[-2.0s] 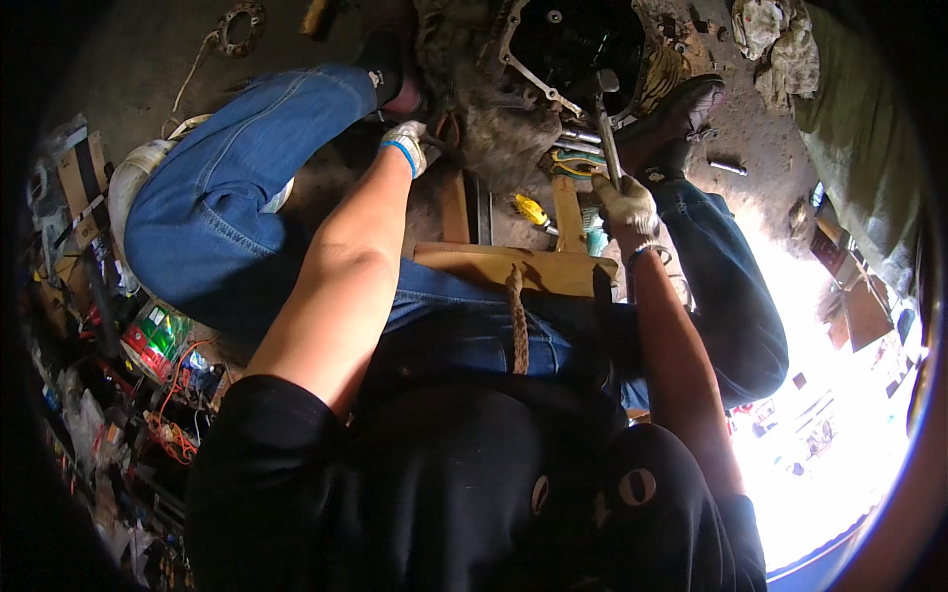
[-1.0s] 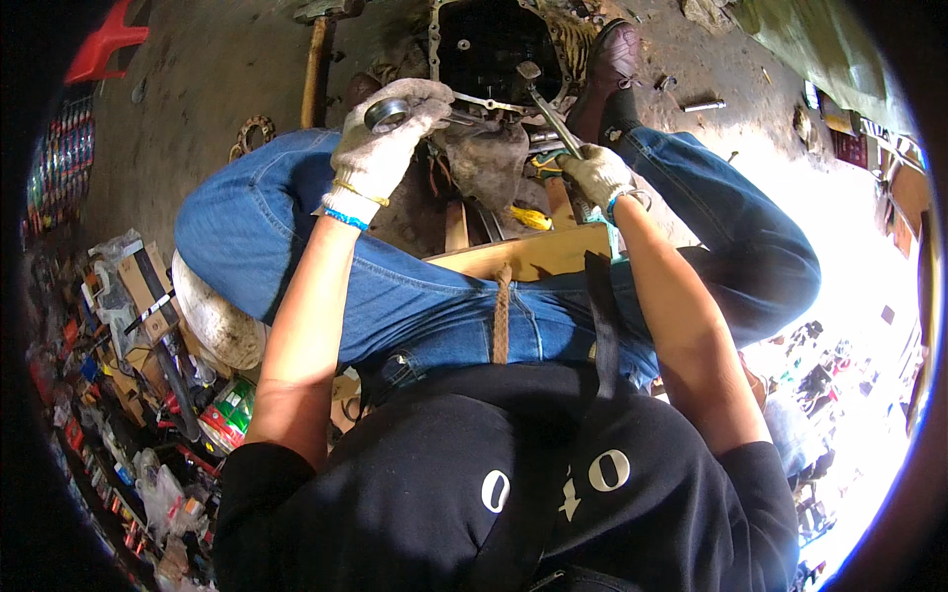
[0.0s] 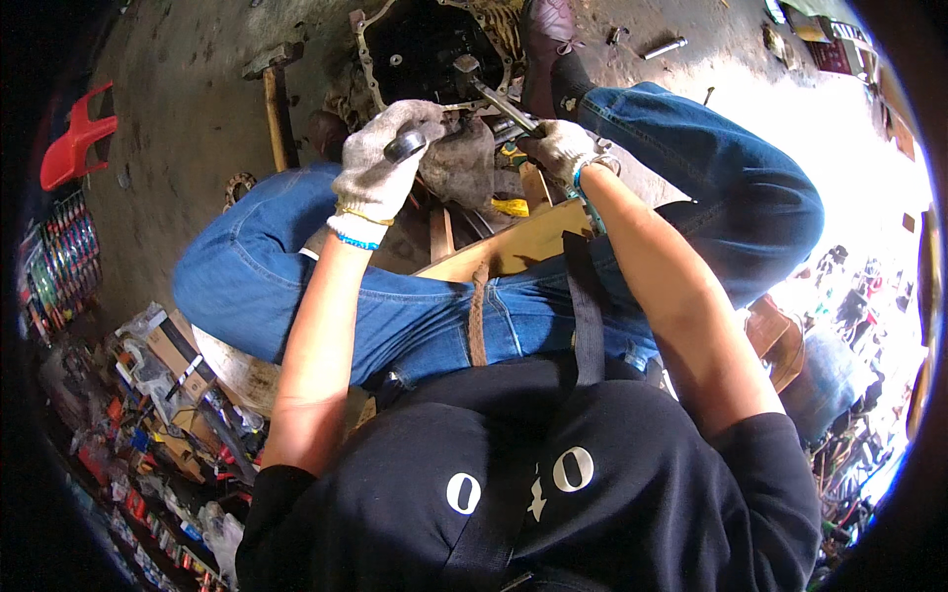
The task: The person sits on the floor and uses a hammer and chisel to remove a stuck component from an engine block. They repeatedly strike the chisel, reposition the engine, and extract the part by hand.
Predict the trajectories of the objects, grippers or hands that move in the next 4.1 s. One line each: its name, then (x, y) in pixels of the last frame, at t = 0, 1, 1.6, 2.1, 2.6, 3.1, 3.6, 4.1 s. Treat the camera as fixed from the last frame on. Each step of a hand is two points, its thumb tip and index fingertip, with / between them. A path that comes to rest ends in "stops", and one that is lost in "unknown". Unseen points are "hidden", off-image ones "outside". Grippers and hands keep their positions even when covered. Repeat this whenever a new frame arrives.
metal-handled hammer: (515, 112) (507, 73) (566, 160) (744, 135) (739, 132) (699, 120) (769, 127) (672, 222)
long steel ring wrench: (449, 130) (474, 124) (502, 140) (525, 154) (546, 162) (542, 151) (548, 143) (556, 149)
left hand: (438, 133)/(434, 114) (449, 122)/(452, 110) (486, 143)/(474, 122) (510, 152)/(513, 133) (561, 168)/(558, 154) (552, 163)/(545, 138) (545, 147)/(546, 132) (547, 157)/(550, 142)
right hand: (517, 146)/(530, 142) (523, 122)/(540, 101) (577, 195)/(588, 174) (632, 178)/(645, 160) (615, 174)/(621, 172) (608, 167)/(621, 159) (662, 195)/(669, 180) (655, 256)/(646, 288)

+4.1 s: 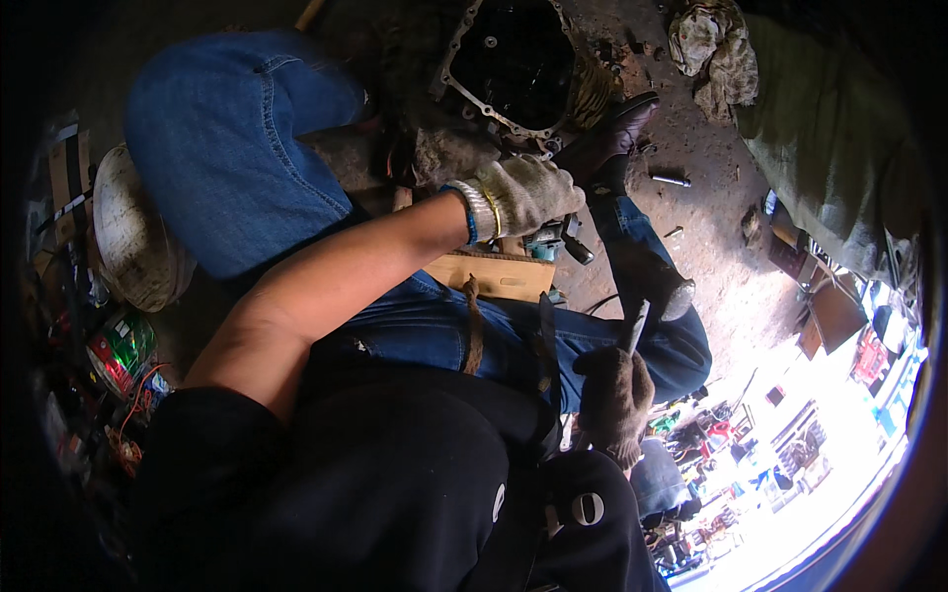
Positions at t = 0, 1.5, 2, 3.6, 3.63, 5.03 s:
metal-handled hammer: (637, 329) (631, 325) (662, 332) (630, 330) (630, 329) (616, 315)
long steel ring wrench: (561, 212) (580, 204) (586, 192) (584, 219) (584, 219) (576, 207)
left hand: (551, 213)/(558, 202) (570, 205)/(580, 203) (569, 195)/(578, 186) (573, 226)/(575, 211) (571, 225)/(575, 210) (583, 223)/(588, 211)
right hand: (618, 348)/(587, 363) (614, 340)/(576, 360) (646, 346)/(608, 351) (594, 349)/(586, 347) (593, 351)/(584, 349) (554, 355)/(571, 352)

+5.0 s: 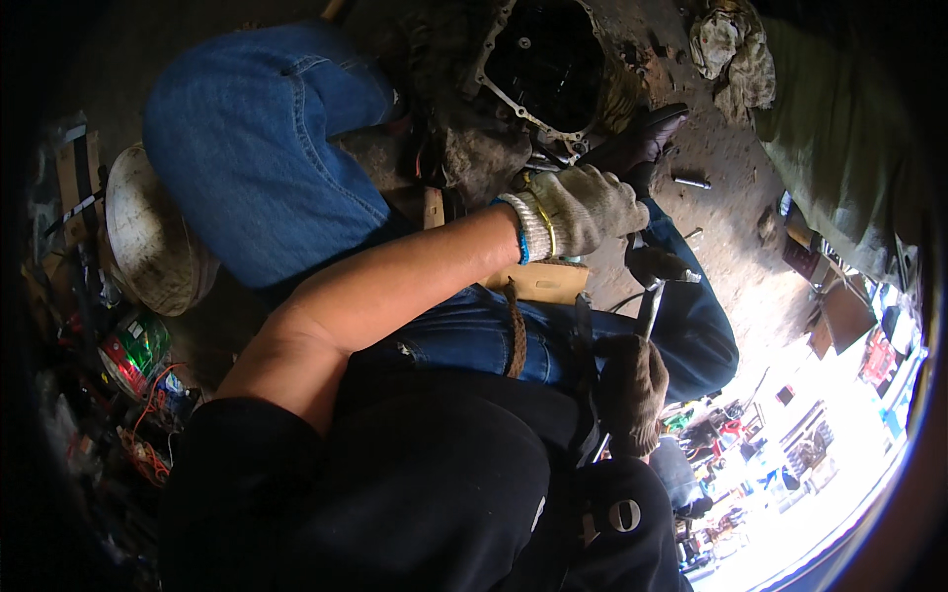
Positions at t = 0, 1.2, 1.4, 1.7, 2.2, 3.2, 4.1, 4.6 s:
metal-handled hammer: (649, 318) (772, 366) (660, 298) (718, 311) (644, 327) (649, 311) (737, 299) (620, 298)
long steel ring wrench: (610, 212) (599, 182) (597, 187) (599, 210) (593, 231) (606, 188) (589, 219) (514, 207)
left hand: (617, 228)/(621, 216) (594, 184)/(601, 177) (585, 186)/(595, 183) (594, 208)/(599, 203) (592, 249)/(603, 229) (597, 189)/(604, 176) (574, 218)/(582, 211) (494, 202)/(510, 201)
right hand: (589, 356)/(606, 354) (707, 375)/(693, 347) (656, 330)/(647, 321) (686, 336)/(660, 334) (626, 349)/(606, 355) (617, 342)/(611, 345) (693, 324)/(676, 327) (585, 336)/(591, 316)

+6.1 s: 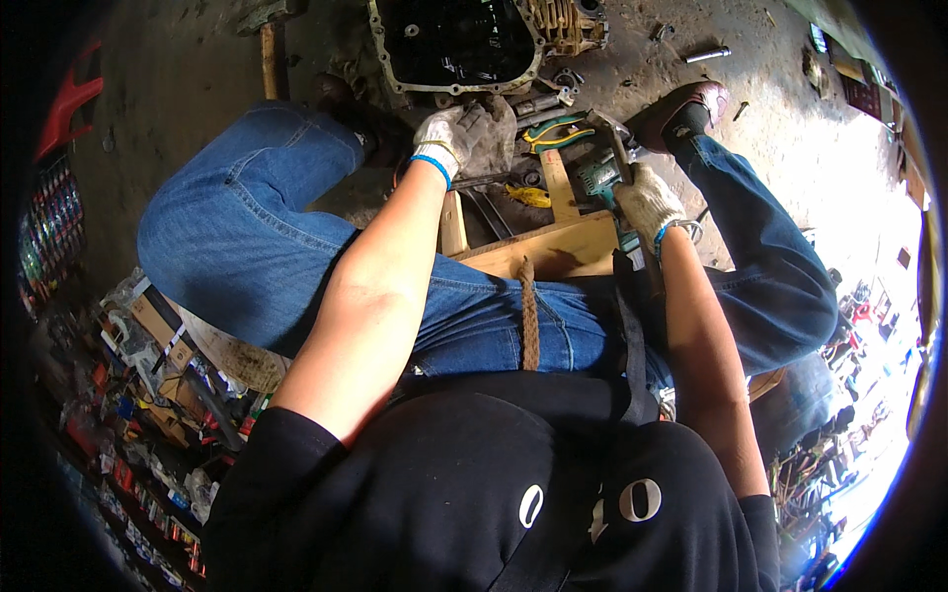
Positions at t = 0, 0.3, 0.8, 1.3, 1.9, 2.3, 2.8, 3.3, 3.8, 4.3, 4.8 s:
metal-handled hammer: (627, 175) (625, 173) (626, 175) (628, 183) (619, 155) (608, 142) (607, 150) (611, 190) (652, 149) (687, 152) (683, 158)
long steel ring wrench: (481, 181) (481, 181) (481, 181) (465, 191) (459, 175) (440, 246) (456, 257) (427, 254) (436, 268) (553, 163) (567, 152)
left hand: (453, 105)/(462, 103) (455, 105)/(465, 104) (451, 142)/(464, 142) (424, 181)/(439, 186) (437, 144)/(433, 153) (420, 174)/(430, 173) (449, 183)/(446, 176) (441, 165)/(442, 157) (484, 212)/(484, 182) (583, 173)/(611, 149) (560, 166)/(588, 151)
right hand: (621, 187)/(628, 180) (618, 187)/(628, 182) (613, 178)/(623, 186) (609, 179)/(615, 186) (598, 163)/(596, 165) (582, 138)/(585, 150) (585, 141)/(589, 158) (590, 167)/(594, 191) (645, 145)/(623, 151) (686, 179)/(666, 182) (678, 201)/(659, 194)

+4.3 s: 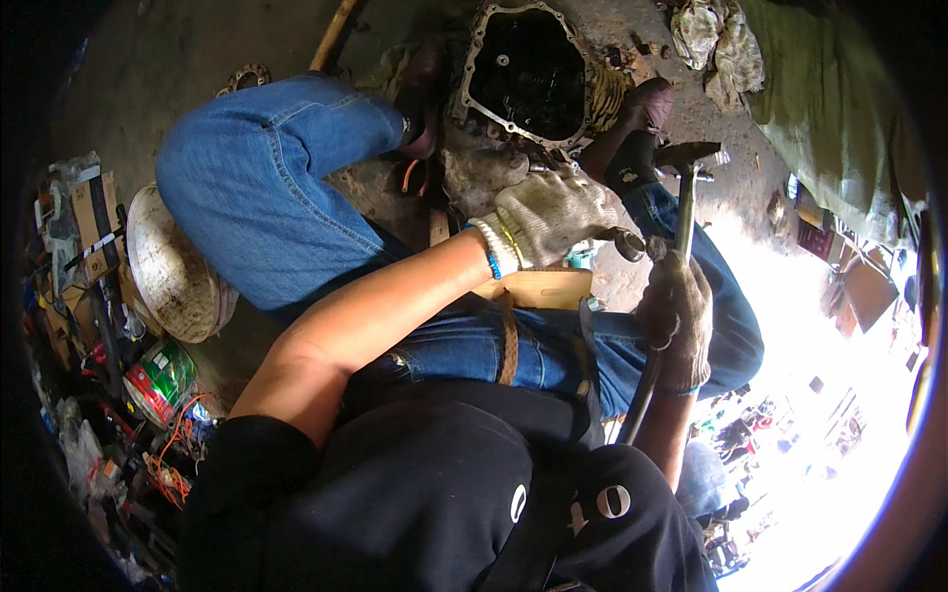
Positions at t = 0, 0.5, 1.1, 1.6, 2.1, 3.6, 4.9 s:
metal-handled hammer: (683, 237) (681, 239) (669, 283) (680, 286) (681, 280) (699, 263) (679, 191)
long steel ring wrench: (592, 212) (592, 210) (598, 209) (612, 179) (615, 172) (633, 190) (633, 141)
left hand: (597, 230)/(624, 220) (570, 221)/(594, 217) (597, 224)/(600, 216) (599, 187)/(612, 179) (609, 188)/(614, 167) (617, 192)/(620, 187) (648, 164)/(636, 155)
right hand: (681, 253)/(657, 255) (674, 265)/(651, 262) (640, 326)/(634, 320) (654, 326)/(638, 323) (660, 317)/(639, 309) (675, 300)/(649, 304) (657, 246)/(645, 231)

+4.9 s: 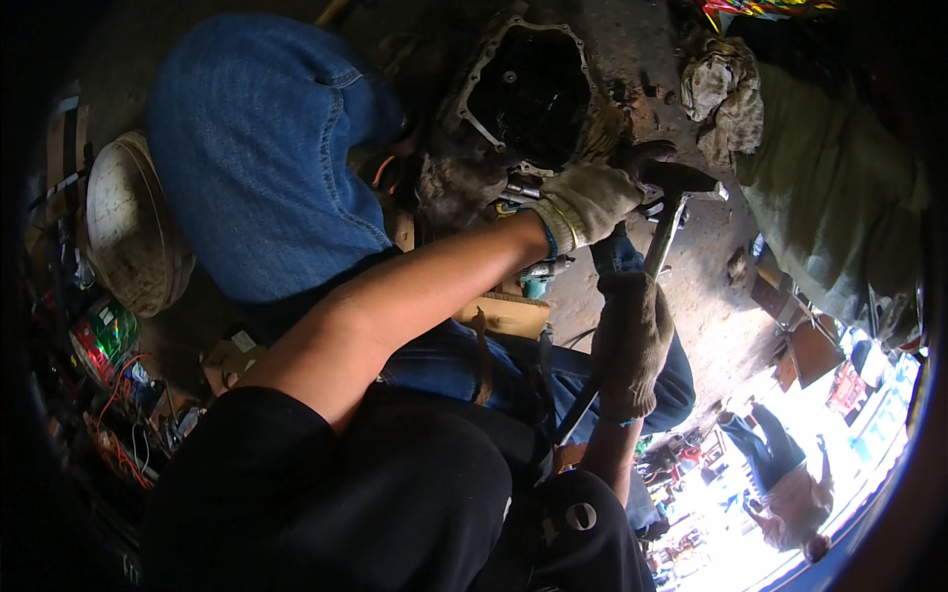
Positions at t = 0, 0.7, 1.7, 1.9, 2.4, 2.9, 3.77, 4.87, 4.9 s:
metal-handled hammer: (656, 255) (674, 306) (625, 331) (607, 342) (596, 353) (592, 333) (575, 337) (553, 258) (553, 259)
long steel ring wrench: (622, 192) (624, 201) (535, 257) (473, 245) (448, 229) (423, 214) stops
left hand: (628, 212)/(618, 201) (615, 207)/(606, 187) (526, 256)/(526, 250) (454, 238)/(456, 232) (451, 156)/(440, 151) (464, 141)/(468, 153) (468, 155)/(469, 159) (458, 172)/(443, 165) (462, 174)/(449, 169)
right hand: (622, 301)/(615, 286) (636, 340)/(626, 330) (590, 362)/(590, 354) (586, 362)/(571, 364) (582, 377)/(564, 367) (579, 358)/(557, 360) (562, 357)/(549, 360) (533, 273)/(535, 276) (535, 273)/(536, 276)

